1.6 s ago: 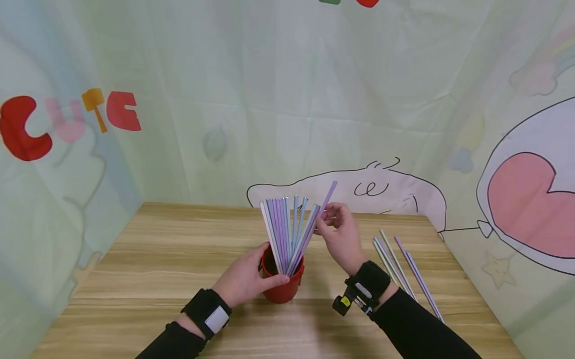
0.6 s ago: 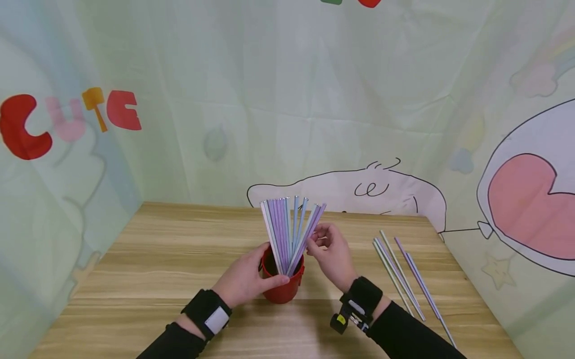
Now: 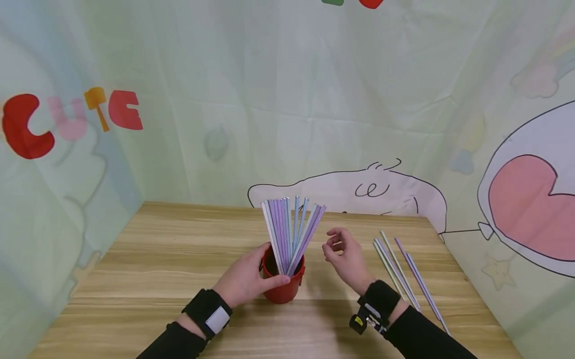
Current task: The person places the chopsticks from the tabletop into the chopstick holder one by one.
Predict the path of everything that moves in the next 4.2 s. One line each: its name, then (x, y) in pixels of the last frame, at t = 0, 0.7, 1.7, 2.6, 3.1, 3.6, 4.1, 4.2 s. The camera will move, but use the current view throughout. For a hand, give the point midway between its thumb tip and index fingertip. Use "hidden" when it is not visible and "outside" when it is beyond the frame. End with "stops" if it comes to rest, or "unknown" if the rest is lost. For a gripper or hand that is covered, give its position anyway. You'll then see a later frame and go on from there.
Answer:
pale green chopstick: (393, 278) hidden (387, 272) (379, 276) (373, 262) (357, 243) (341, 221) (339, 219)
right hand: (314, 240) (358, 253) (368, 264) (357, 261) (355, 239) (350, 216) (340, 198) (339, 197)

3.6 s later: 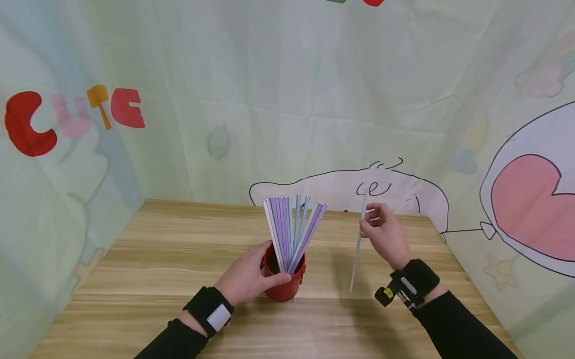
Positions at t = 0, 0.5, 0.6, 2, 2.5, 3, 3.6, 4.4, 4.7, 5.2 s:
pale green chopstick: (358, 242) (343, 220) (341, 218) (318, 229) (312, 239) stops
pale green chopstick: (385, 256) (385, 256) (385, 256) (385, 256) (385, 256) (385, 256) (393, 267) (397, 273) (395, 273) (390, 280)
right hand: (351, 215) (341, 197) (340, 196) (314, 216) (306, 227) (312, 234) (360, 249) (374, 260) (373, 261) (365, 264)

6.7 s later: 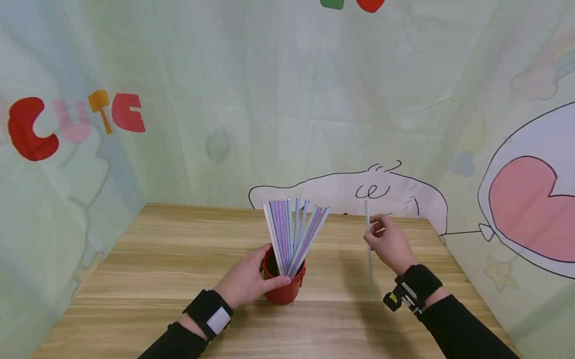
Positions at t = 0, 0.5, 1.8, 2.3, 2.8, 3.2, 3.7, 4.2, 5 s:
pale green chopstick: (369, 249) (356, 228) (324, 221) (316, 234) (310, 245) stops
purple chopstick: (391, 258) (391, 258) (391, 258) (391, 258) (391, 258) (391, 258) (391, 258) (391, 258) (390, 276)
right hand: (356, 227) (351, 208) (322, 209) (312, 224) (307, 233) (310, 237) (344, 241) (369, 256) (371, 264)

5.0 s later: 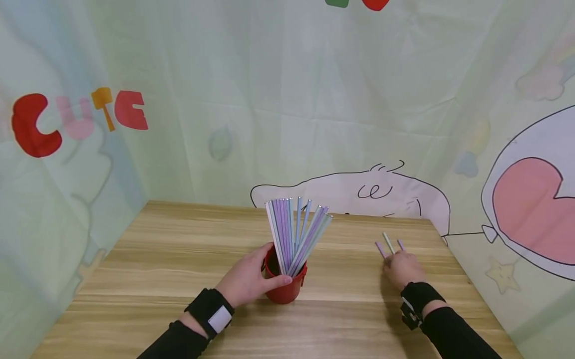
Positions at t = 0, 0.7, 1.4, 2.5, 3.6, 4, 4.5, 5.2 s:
purple chopstick: (395, 278) (379, 289) (375, 277) (357, 226) (334, 221) (329, 228) (321, 238) (315, 247)
right hand: (372, 264) (355, 268) (353, 252) (350, 209) (334, 205) (327, 214) (318, 225) (310, 237)

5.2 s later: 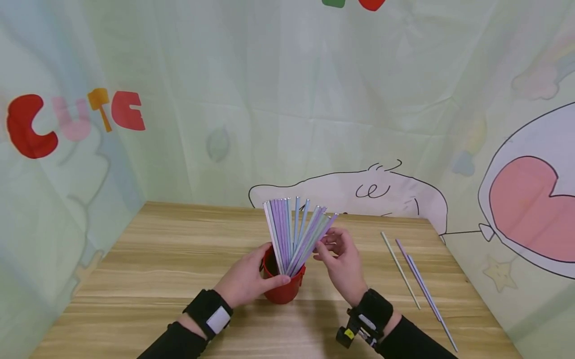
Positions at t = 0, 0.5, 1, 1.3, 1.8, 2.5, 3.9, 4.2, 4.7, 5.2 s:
pale green chopstick: (400, 269) (400, 269) (400, 269) (400, 269) (396, 262) (392, 279) (372, 255) (368, 244) (361, 233) (354, 224)
right hand: (308, 236) (319, 242) (352, 246) (367, 250) (379, 258) (372, 265) (358, 237) (360, 225) (356, 217) (348, 213)

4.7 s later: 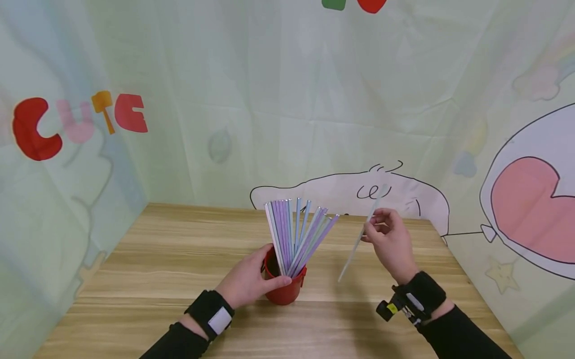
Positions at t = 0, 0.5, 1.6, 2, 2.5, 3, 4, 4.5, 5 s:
pale green chopstick: (362, 233) (354, 225) (331, 234) (322, 244) (313, 254) (314, 261) stops
right hand: (357, 218) (349, 214) (322, 228) (315, 238) (307, 247) (315, 253) (386, 257) (397, 265) (395, 267)

